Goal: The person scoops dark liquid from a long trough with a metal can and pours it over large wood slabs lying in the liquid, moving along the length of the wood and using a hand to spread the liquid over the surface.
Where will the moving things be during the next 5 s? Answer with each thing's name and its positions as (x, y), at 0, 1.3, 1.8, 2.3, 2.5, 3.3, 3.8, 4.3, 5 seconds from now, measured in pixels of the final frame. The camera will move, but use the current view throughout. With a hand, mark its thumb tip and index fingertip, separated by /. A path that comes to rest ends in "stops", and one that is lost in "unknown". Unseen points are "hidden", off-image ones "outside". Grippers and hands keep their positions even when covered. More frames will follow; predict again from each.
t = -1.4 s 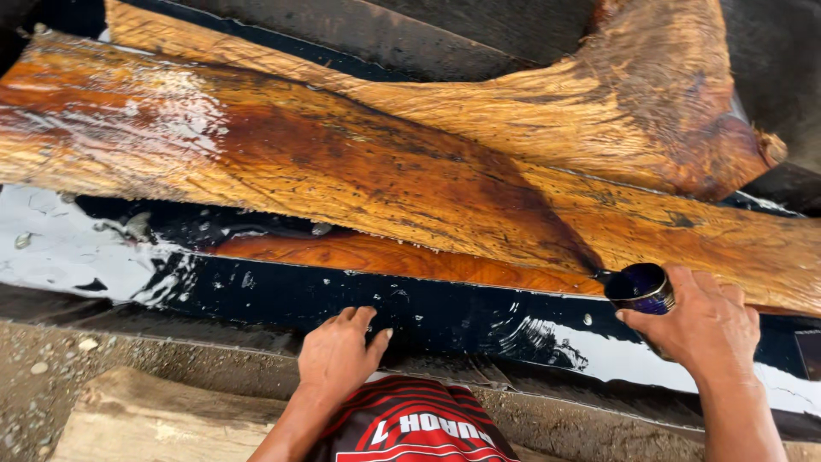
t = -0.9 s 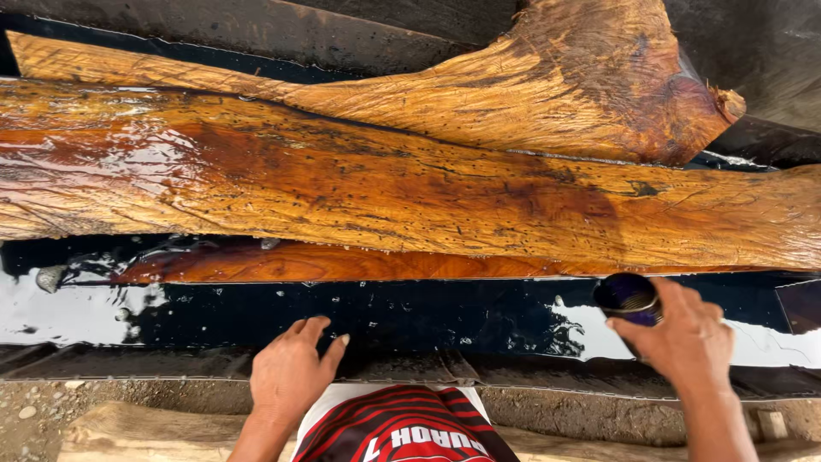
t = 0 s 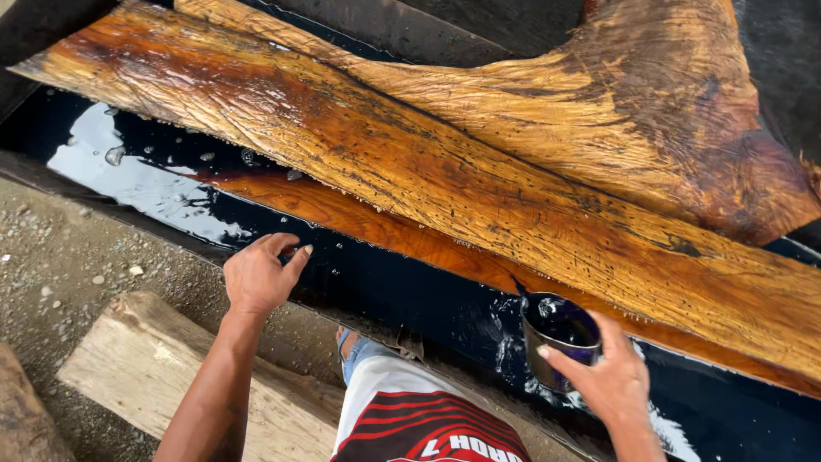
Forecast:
ribbed metal can: (559, 341) (444, 280) (451, 281) (631, 369) (677, 387) (600, 341) (726, 380) (766, 382) (571, 364)
left hand: (308, 248)/(294, 241) (315, 256)/(307, 251) (319, 259)/(309, 256) (320, 266)/(312, 261) (320, 269)/(311, 263) (320, 269)/(311, 263) (312, 269)/(300, 258) (368, 306)/(355, 299) (567, 398)/(563, 311)
right hand: (545, 353)/(589, 312) (428, 271)/(478, 245) (436, 270)/(491, 249) (612, 347)/(685, 338) (650, 365)/(732, 358) (574, 327)/(656, 311) (690, 377)/(773, 353) (731, 403)/(810, 373) (565, 389)/(594, 344)

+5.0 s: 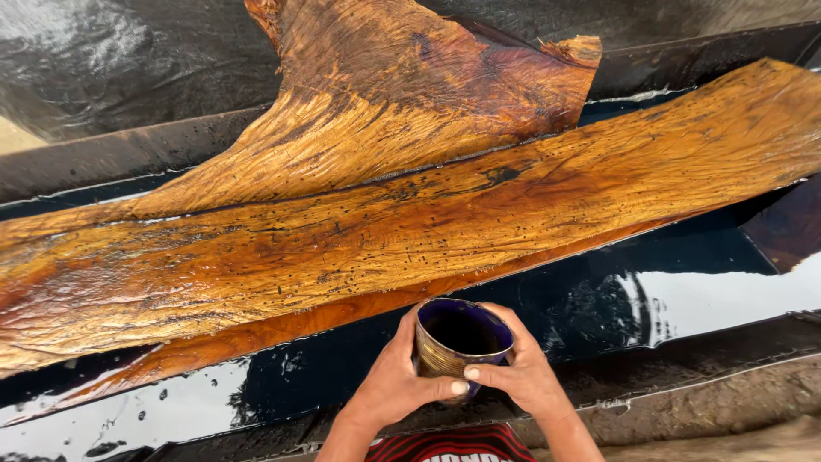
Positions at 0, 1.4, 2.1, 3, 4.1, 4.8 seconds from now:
ribbed metal can: (460, 346) (390, 352) (166, 206) (53, 212) (246, 72) outside
left hand: (462, 386)/(429, 303) (386, 386)/(374, 320) (189, 241)/(118, 183) (84, 233)/(8, 181) (256, 106)/(217, 38) (263, 3)/outside
right hand: (468, 372)/(477, 310) (527, 357)/(547, 355) (523, 340)/(540, 332) (512, 309)/(530, 317) (525, 342)/(542, 346) (527, 368)/(526, 354)

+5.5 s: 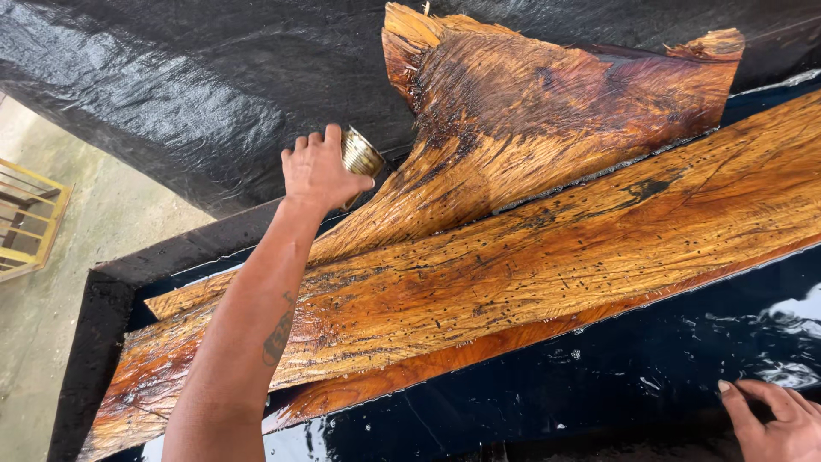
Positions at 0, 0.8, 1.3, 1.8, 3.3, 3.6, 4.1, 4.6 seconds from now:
ribbed metal can: (358, 157) (374, 131) (432, 38) (518, 41) (571, 391) (600, 374) (484, 156) (459, 74)
left hand: (369, 183)/(336, 140) (384, 161)/(352, 112) (435, 77)/outside (504, 82)/outside (567, 426)/(557, 356) (613, 418)/(565, 338) (502, 181)/(445, 130) (477, 99)/(429, 43)
right hand: (711, 375)/(731, 377) (710, 376)/(728, 375) (717, 408)/(704, 382) (722, 392)/(740, 396) (715, 390)/(733, 391) (696, 409)/(712, 399) (694, 397)/(702, 368) (680, 368)/(709, 350)

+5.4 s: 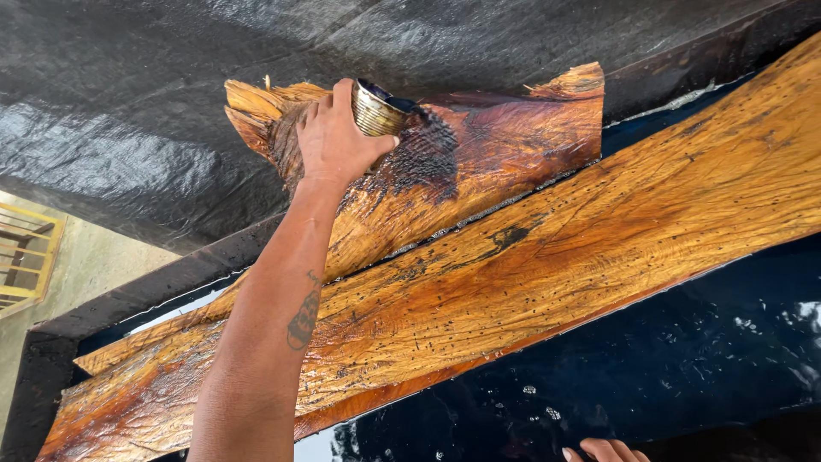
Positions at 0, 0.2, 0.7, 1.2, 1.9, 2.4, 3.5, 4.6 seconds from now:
ribbed metal can: (380, 113) (401, 105) (469, 79) (540, 56) (559, 44) (479, 82) (283, 181) (335, 108)
left hand: (392, 143)/(350, 83) (412, 137)/(375, 72) (474, 117)/(448, 41) (535, 96)/(525, 6) (553, 85)/(547, 6) (479, 120)/(459, 55) (301, 209)/(258, 165) (345, 139)/(310, 75)
right hand: (546, 429)/(571, 416) (552, 433)/(577, 421) (557, 450)/(577, 435) (552, 456)/(572, 441) (558, 460)/(577, 446) (562, 459)/(578, 441) (551, 427)/(574, 415) (550, 426)/(562, 411)

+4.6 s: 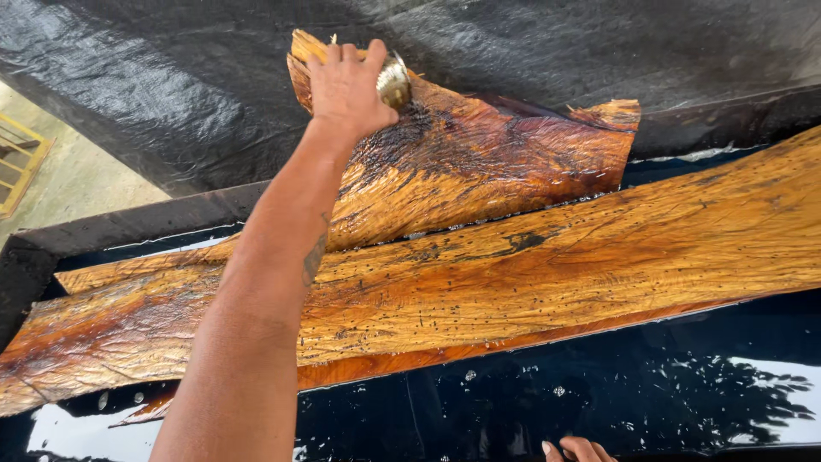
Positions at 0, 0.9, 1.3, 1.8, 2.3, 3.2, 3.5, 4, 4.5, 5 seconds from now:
ribbed metal can: (391, 83) (479, 233) (414, 407) (423, 412) (369, 379) (322, 184) (320, 177) (272, 196) (210, 227) (185, 243)
left hand: (392, 115)/(377, 46) (493, 276)/(457, 186) (412, 446)/(406, 366) (405, 433)/(421, 382) (368, 420)/(355, 341) (329, 214)/(299, 158) (327, 202)/(300, 152) (282, 219)/(252, 179) (221, 248)/(190, 214) (200, 266)/(167, 233)
right hand: (525, 428)/(539, 416) (566, 427)/(584, 415) (541, 345)/(562, 289) (533, 336)/(569, 286) (523, 328)/(564, 275) (502, 347)/(555, 288) (503, 351)/(555, 292) (505, 348)/(557, 291) (504, 346)/(560, 284) (507, 342)/(564, 282)

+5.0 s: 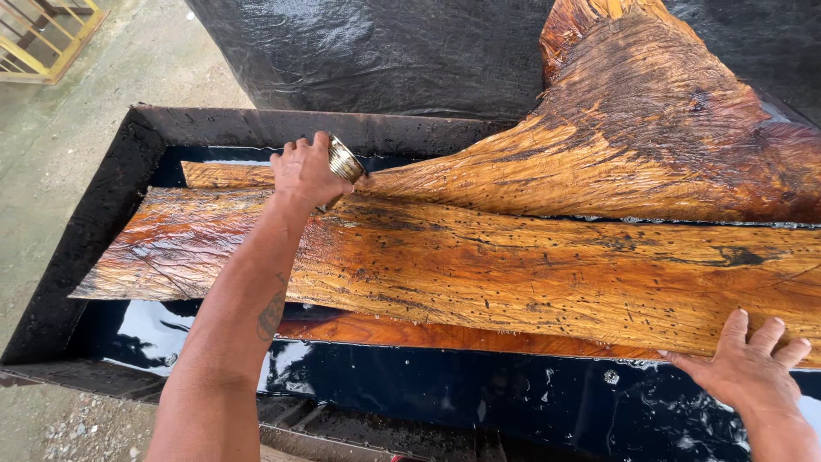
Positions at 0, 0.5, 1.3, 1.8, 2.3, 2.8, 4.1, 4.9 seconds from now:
ribbed metal can: (341, 163) (409, 155) (332, 164) (325, 215) (499, 348) (490, 386) (550, 357) (566, 358)
left hand: (352, 192)/(323, 147) (410, 185)/(393, 134) (343, 194)/(312, 144) (344, 230)/(291, 177) (502, 392)/(482, 302) (478, 410)/(489, 353) (561, 401)/(521, 316) (578, 407)/(535, 318)
right hand: (658, 352)/(742, 306) (654, 353)/(737, 306) (654, 351)/(736, 305) (656, 346)/(738, 299) (677, 368)/(736, 316) (666, 371)/(720, 316) (676, 379)/(722, 331) (602, 321)/(605, 302)

